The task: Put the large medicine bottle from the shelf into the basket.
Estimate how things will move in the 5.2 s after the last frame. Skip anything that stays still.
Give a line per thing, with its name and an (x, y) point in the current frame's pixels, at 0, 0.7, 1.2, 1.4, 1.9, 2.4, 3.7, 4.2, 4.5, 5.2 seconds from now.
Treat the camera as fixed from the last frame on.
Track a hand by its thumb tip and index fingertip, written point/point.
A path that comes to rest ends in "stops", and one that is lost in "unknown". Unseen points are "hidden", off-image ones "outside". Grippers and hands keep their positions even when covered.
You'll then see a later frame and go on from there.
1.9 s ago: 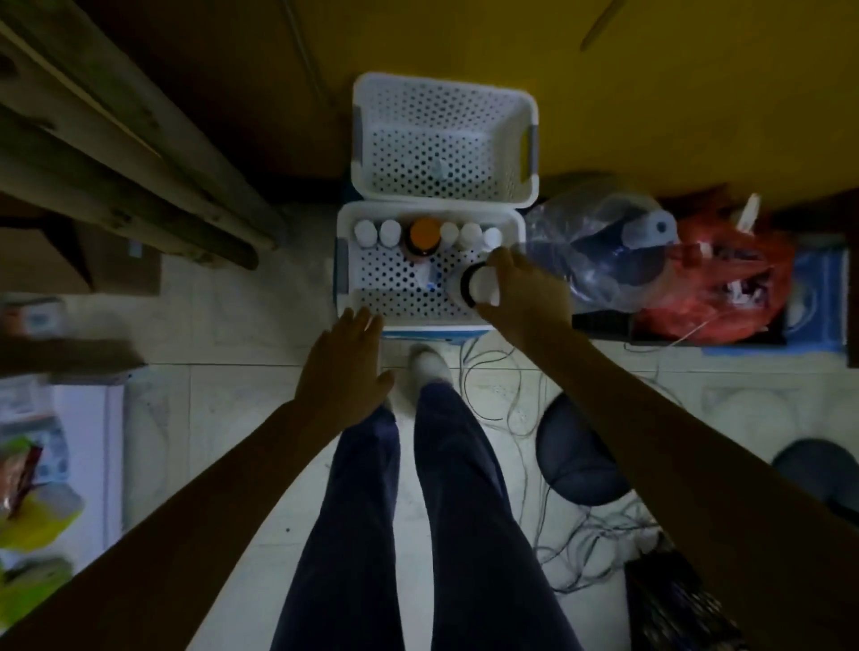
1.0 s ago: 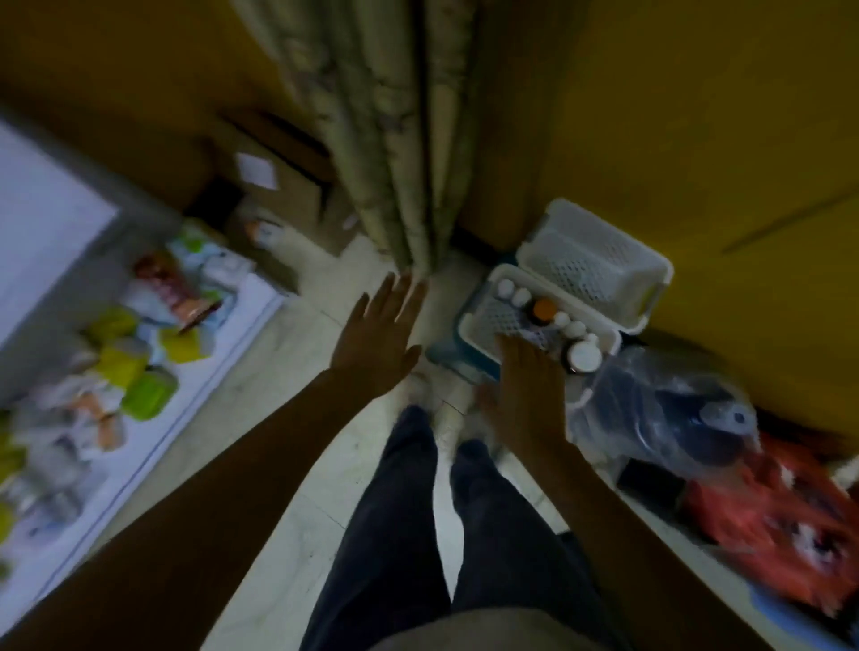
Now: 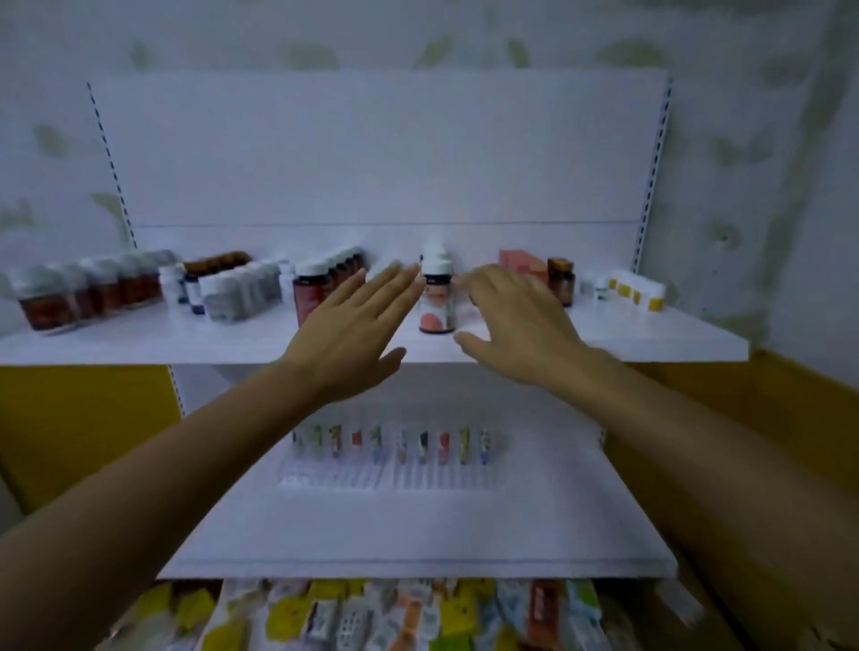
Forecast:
large dark bottle with pink label and white cap: hidden (425, 245) (400, 200) (378, 167) (383, 147) (410, 144) (420, 175) (412, 188) (421, 224) (424, 250)
left hand: (405, 348)/(418, 274) (413, 242)/(406, 217) (404, 219)/(396, 200) (415, 205)/(390, 183) (390, 172)/(425, 173) (434, 179)/(418, 161) (429, 202)/(394, 171) (428, 221)/(406, 190) (416, 231)/(416, 221) (411, 240)/(434, 239)
right hand: (455, 328)/(455, 274) (414, 245)/(434, 234) (419, 186)/(437, 189) (414, 145)/(430, 151) (428, 133)/(419, 143) (439, 176)/(445, 153) (442, 166)/(436, 168) (425, 177)/(427, 177) (414, 225)/(425, 209) (417, 256)/(438, 243)

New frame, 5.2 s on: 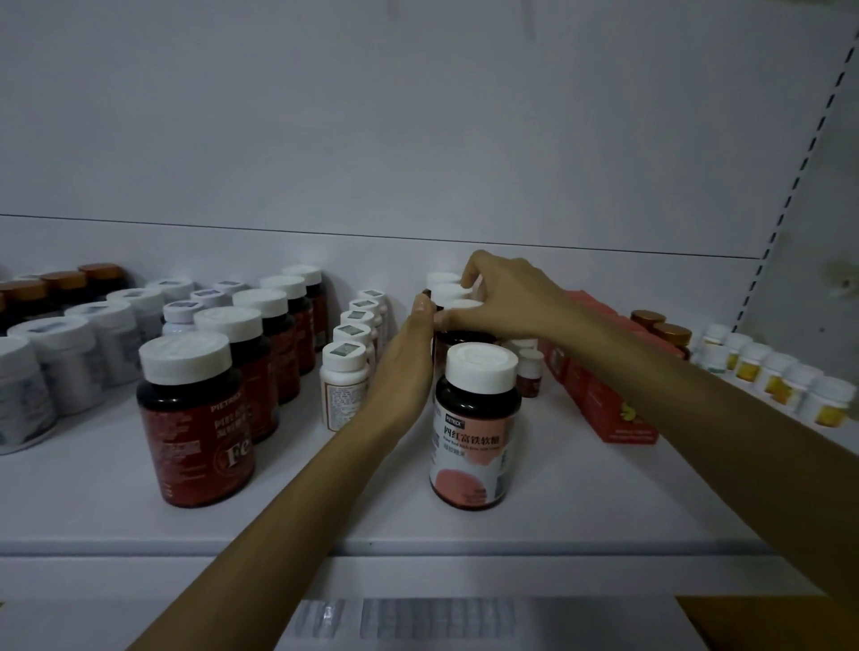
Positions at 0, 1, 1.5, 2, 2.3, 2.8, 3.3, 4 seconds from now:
large dark bottle with pink label and white cap: (450, 295) (451, 300) (477, 220) (446, 208) hidden hidden hidden hidden
left hand: (421, 292)/(465, 289) (415, 296)/(438, 291) (406, 287)/(421, 272) (395, 217)/(407, 224) (290, 269)/(422, 294) (128, 315)/(318, 305) outside/(252, 603) unknown
right hand: (428, 317)/(464, 287) (420, 290)/(467, 292) (477, 184)/(516, 175) (505, 158)/(522, 167) (413, 111)/(403, 168) (232, 301)/(255, 137) outside/(348, 461) unknown

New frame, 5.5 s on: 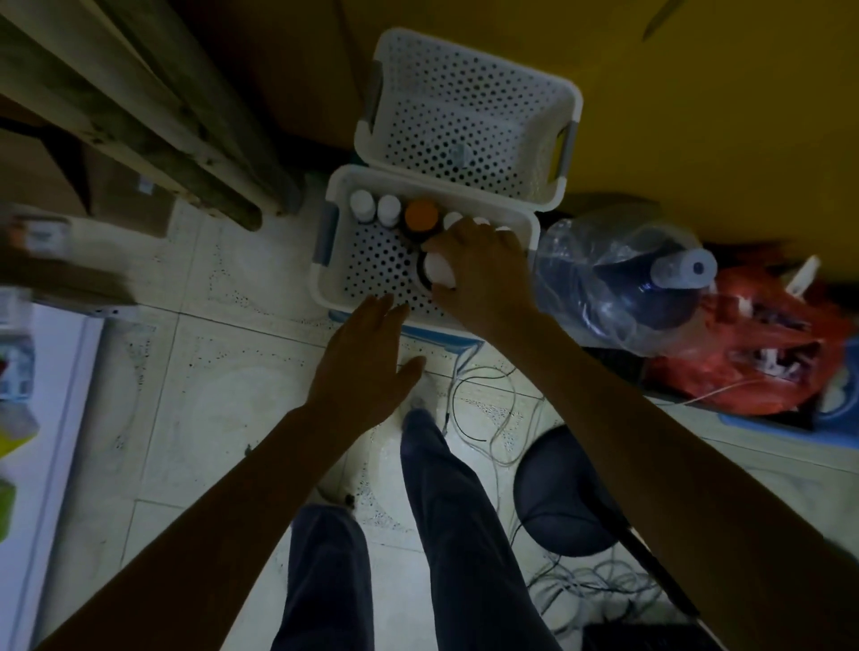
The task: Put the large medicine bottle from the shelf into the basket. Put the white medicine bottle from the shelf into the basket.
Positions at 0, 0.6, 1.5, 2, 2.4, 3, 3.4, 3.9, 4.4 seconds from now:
large dark bottle with pink label and white cap: hidden (487, 271) (490, 337) hidden hidden hidden hidden hidden hidden
large dark bottle with pink label and white cap: (436, 268) (438, 262) (421, 311) hidden hidden hidden hidden hidden hidden
left hand: (424, 349)/(402, 289) (444, 265)/(412, 244) (215, 428)/(80, 311) unknown
right hand: (437, 285)/(430, 244) (481, 289)/(491, 238) (253, 432)/(261, 272) unknown

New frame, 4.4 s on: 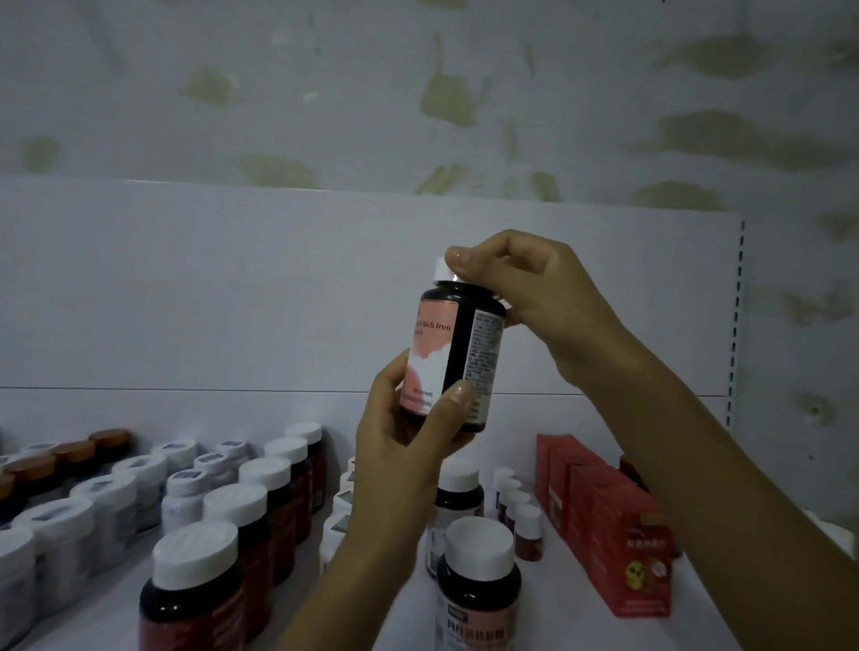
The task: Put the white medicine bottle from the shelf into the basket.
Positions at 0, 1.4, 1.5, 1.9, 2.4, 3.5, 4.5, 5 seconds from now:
large dark bottle with pink label and white cap: (455, 505) (455, 505) (455, 505) (455, 505) (455, 505) (455, 505) (452, 495) (441, 491)
large dark bottle with pink label and white cap: (454, 349) (470, 361) (466, 351) (468, 356) (434, 344) (430, 465) stops
left hand: (475, 378)/(437, 339) (453, 411)/(478, 379) (451, 382)/(446, 356) (455, 431)/(436, 334) (433, 438)/(353, 350) (412, 535)/(400, 476) (445, 576)/(429, 491) (500, 648)/(452, 511)
right hand: (448, 253)/(460, 277) (506, 342)/(457, 297) (507, 340)/(465, 292) (539, 310)/(493, 288) (468, 308)/(463, 279) (415, 447)/(435, 427) (437, 474)/(440, 446) (422, 438)/(434, 431)

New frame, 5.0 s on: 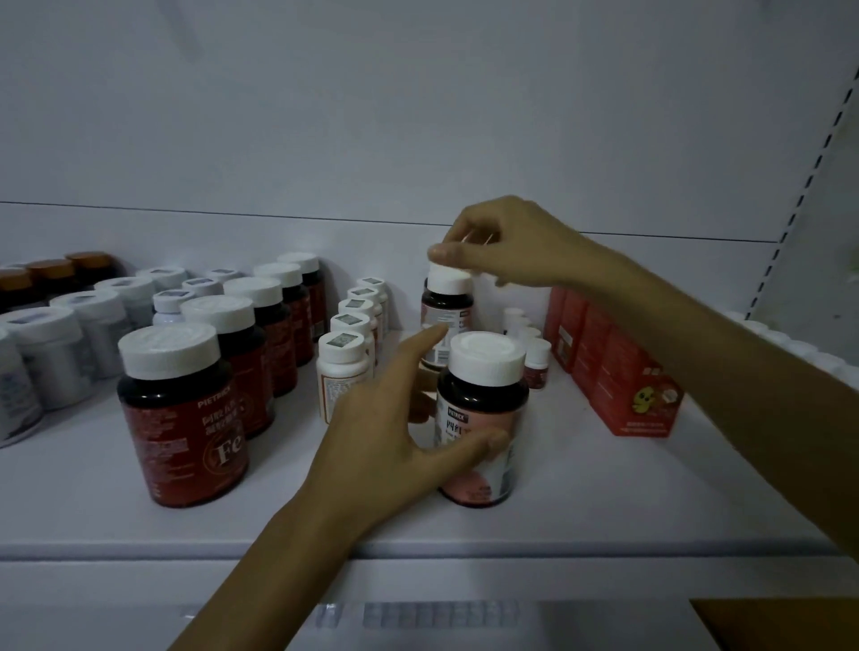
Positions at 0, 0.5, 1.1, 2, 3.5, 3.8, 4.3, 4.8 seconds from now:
large dark bottle with pink label and white cap: (447, 314) hidden hidden (430, 308) stops
large dark bottle with pink label and white cap: (481, 420) (455, 341) (435, 349) stops
small white bottle with orange and green label: (344, 376) (344, 376) (344, 376) (295, 547) (120, 616) (110, 620) (72, 582) (225, 441)
left hand: (503, 445)/(459, 319) (442, 370)/(382, 278) (366, 443)/(361, 400) (279, 540)/(302, 515) (263, 611)/(179, 529) (286, 601)/(213, 559) (286, 528)/(261, 512) (332, 484)/(301, 401)
right hand: (427, 252)/(442, 252) (450, 308)/(438, 279) (365, 317)/(371, 286) (391, 478)/(359, 438) (281, 559)/(285, 469) (231, 587)/(276, 471) (235, 519)/(283, 430) (314, 423)/(331, 370)

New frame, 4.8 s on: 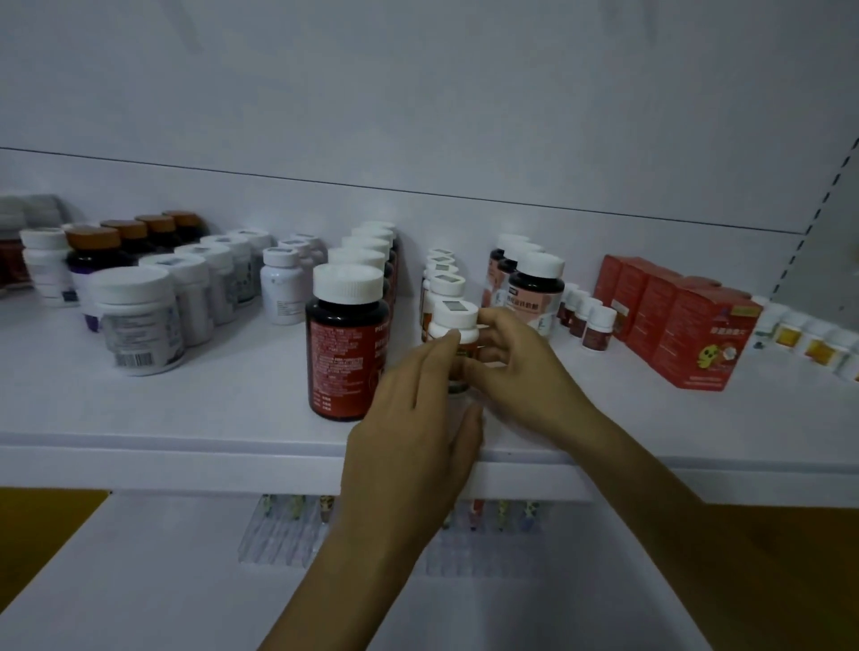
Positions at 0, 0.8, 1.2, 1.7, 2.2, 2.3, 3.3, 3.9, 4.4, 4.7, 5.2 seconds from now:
small white bottle with orange and green label: (452, 342) (474, 321) (474, 321) (474, 321) (474, 321) (474, 321) hidden hidden hidden hidden hidden
small white bottle with orange and green label: (443, 291) (440, 288) (472, 208) (492, 233) (604, 277) (682, 317) hidden hidden outside outside outside
left hand: (474, 404)/(452, 333) (475, 376)/(464, 317) (477, 371)/(474, 312) (467, 207)/(505, 198) (572, 253)/(606, 257) (706, 306)/(675, 307) unknown
right hand: (443, 360)/(453, 316) (419, 291)/(452, 277) (460, 150)/(499, 149) (500, 124)/(505, 120) (696, 266)/(669, 160) (790, 315)/(752, 203) unknown

